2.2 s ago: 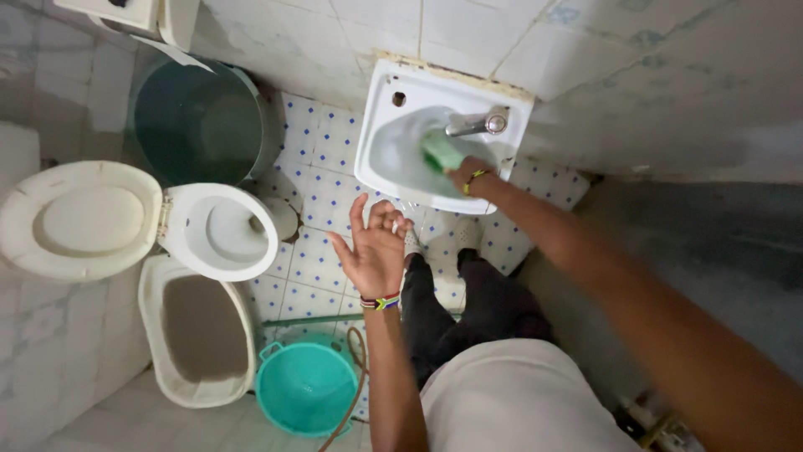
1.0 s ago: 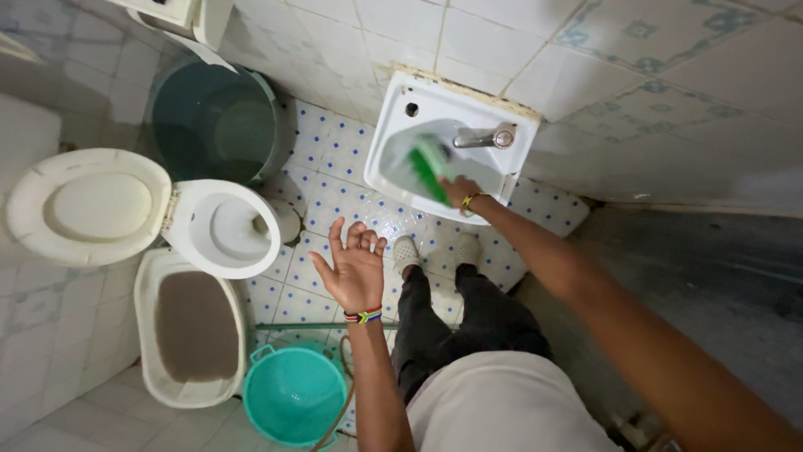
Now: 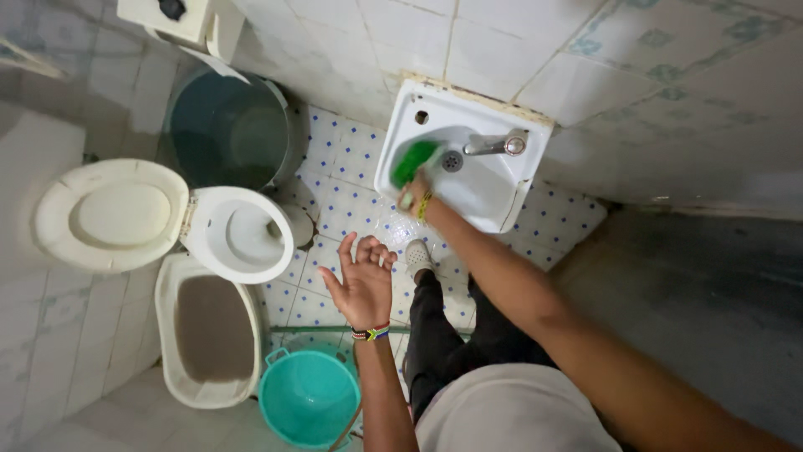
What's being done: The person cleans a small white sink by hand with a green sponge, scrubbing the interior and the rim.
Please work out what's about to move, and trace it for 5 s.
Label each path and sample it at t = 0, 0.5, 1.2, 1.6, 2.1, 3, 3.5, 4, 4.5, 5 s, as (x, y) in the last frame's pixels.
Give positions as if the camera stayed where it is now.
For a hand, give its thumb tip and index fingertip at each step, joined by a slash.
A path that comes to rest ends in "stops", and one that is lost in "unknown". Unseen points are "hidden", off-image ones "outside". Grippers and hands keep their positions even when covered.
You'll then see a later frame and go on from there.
green scrub brush: (415, 163) (412, 170) (417, 183) (418, 190) (423, 186) (442, 175) (470, 207) (464, 197) (460, 195) (430, 172)
left hand: (318, 269)/(353, 236) (319, 256)/(354, 223) (329, 228)/(365, 197) (339, 235)/(377, 202) (336, 227)/(374, 193) (337, 238)/(375, 208) (364, 239)/(393, 216) (331, 251)/(353, 219) (220, 312)/(234, 273) (381, 221)/(431, 193)
right hand: (424, 168)/(409, 180) (419, 171)/(401, 189) (426, 187)/(417, 200) (428, 193)/(413, 210) (437, 188)/(431, 213) (456, 184)/(455, 203) (490, 221)/(492, 239) (478, 210)/(482, 229) (474, 203)/(475, 225) (445, 187)/(442, 204)

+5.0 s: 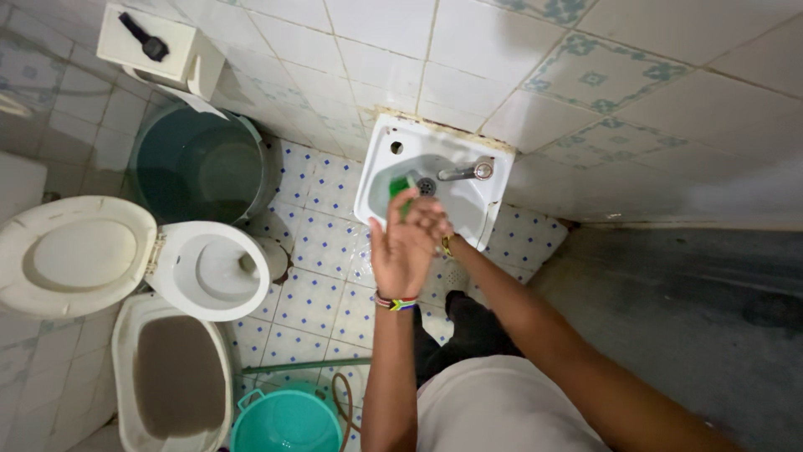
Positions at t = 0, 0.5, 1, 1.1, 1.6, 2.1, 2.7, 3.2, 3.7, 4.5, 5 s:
green scrub brush: (404, 191) (417, 196) (413, 186) (401, 191) (401, 189) (419, 184) (439, 195) (425, 207) (431, 195) (424, 203) (443, 207)
left hand: (366, 219)/(411, 192) (337, 236)/(376, 209) (288, 259)/(319, 227) (288, 261)/(318, 228) (270, 273)/(299, 238) (268, 277)/(295, 244) (294, 256)/(326, 226) (303, 275)/(331, 244) (317, 323)/(338, 292) (331, 298)/(360, 266) (328, 296)/(357, 263)
right hand: (418, 204)/(416, 221) (421, 207)/(424, 220) (410, 191)/(405, 198) (403, 197)/(398, 205) (402, 198)/(392, 205) (409, 189)/(406, 195) (452, 216)/(459, 207) (438, 210)/(450, 222) (449, 218)/(458, 209) (430, 218)/(446, 218) (458, 223)/(467, 214)

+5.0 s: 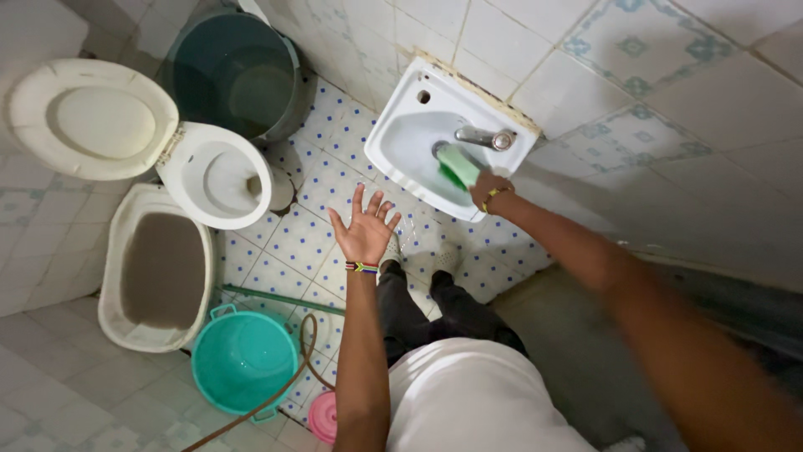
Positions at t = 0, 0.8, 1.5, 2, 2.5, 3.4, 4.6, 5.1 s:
green scrub brush: (459, 167) (451, 153) (469, 166) (464, 172) (453, 159) (474, 190) (491, 194) (513, 168)
left hand: (327, 209)/(363, 186) (309, 208)/(345, 182) (297, 209)/(336, 182) (310, 206)/(350, 180) (327, 195)/(369, 173) (330, 207)/(372, 186) (386, 177)/(409, 172) (434, 155)/(451, 154)
right hand: (470, 186)/(481, 180) (468, 178)/(470, 173) (471, 188)/(473, 185) (470, 180)/(480, 186) (460, 176)/(474, 171) (473, 177)/(490, 184) (500, 226)/(503, 227) (504, 189)/(494, 202)

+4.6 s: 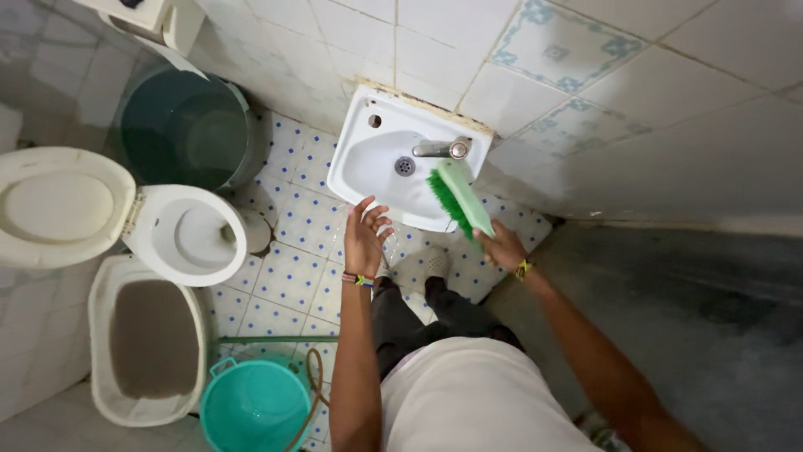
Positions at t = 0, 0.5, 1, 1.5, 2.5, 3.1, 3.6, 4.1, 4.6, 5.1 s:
green scrub brush: (459, 200) (475, 169) (464, 185) (469, 171) (499, 138) (453, 130) (427, 126) (430, 124) (474, 132) (494, 192)
left hand: (350, 210)/(373, 199) (394, 178)/(410, 172) (378, 183)/(395, 176) (365, 187)/(387, 179) (368, 198)/(389, 189) (333, 213)/(355, 198) (331, 207)/(357, 191) (325, 219)/(350, 203) (375, 183)/(386, 179) (434, 168)/(430, 170)
right hand: (474, 230)/(477, 229) (471, 192)/(465, 205) (458, 199)/(453, 212) (455, 200)/(456, 211) (521, 150)/(540, 143) (479, 145)/(495, 135) (452, 145)/(472, 133) (449, 149)/(467, 130) (495, 156)/(514, 157) (509, 214)/(494, 235)

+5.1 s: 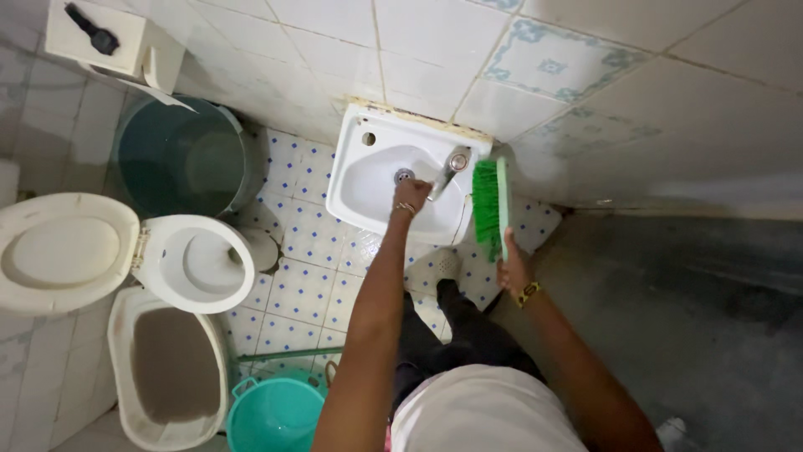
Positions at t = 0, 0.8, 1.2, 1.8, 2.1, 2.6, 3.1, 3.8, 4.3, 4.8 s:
green scrub brush: (493, 207) (443, 192) (435, 194) (434, 190) (429, 178) (435, 191) (423, 176) (411, 167) (396, 162) (388, 150)
left hand: (431, 183)/(428, 185) (385, 226)/(390, 221) (372, 235)/(378, 229) (363, 236)/(372, 229) (361, 241)/(372, 233) (356, 247)/(368, 238) (351, 251)/(365, 241) (327, 247)/(354, 225) (316, 261)/(341, 239) (309, 267)/(334, 243)
right hand: (511, 229)/(498, 250) (443, 231)/(454, 228) (425, 224)/(437, 222) (429, 225)/(436, 230) (427, 217)/(436, 219) (428, 222)/(434, 223) (421, 205)/(430, 206) (417, 199)/(430, 194) (413, 192)/(426, 187) (405, 184)/(420, 182)

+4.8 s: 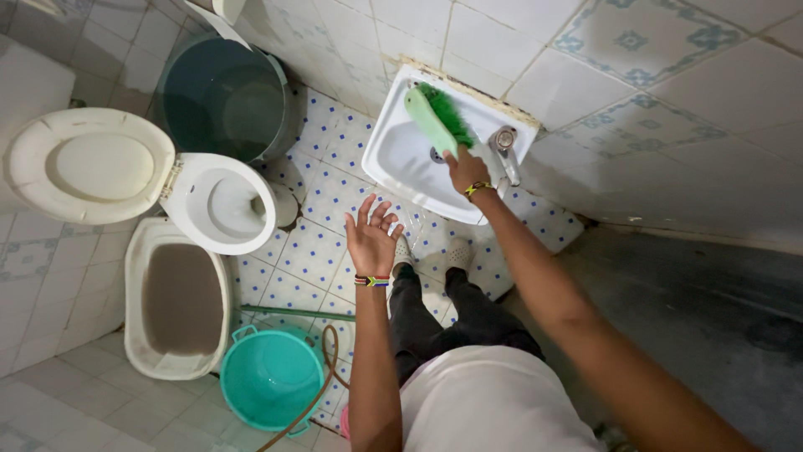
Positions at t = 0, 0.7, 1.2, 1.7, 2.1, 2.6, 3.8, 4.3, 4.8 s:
green scrub brush: (438, 121) (465, 140) (452, 167) (405, 152) (419, 139) (396, 172) (411, 128) (416, 166) (406, 136)
left hand: (345, 216)/(373, 198) (343, 213)/(371, 195) (329, 217)/(356, 197) (315, 223)/(341, 203) (303, 217)/(332, 197) (303, 224)/(332, 202) (284, 240)/(313, 214) (283, 247)/(311, 220) (280, 249)/(308, 221)
right hand: (449, 158)/(463, 160) (470, 171)/(482, 170) (460, 179)/(472, 194) (415, 157)/(398, 170) (421, 142)/(401, 154) (409, 172)/(407, 198) (426, 165)/(449, 155) (437, 192)/(456, 174) (427, 161)/(443, 160)

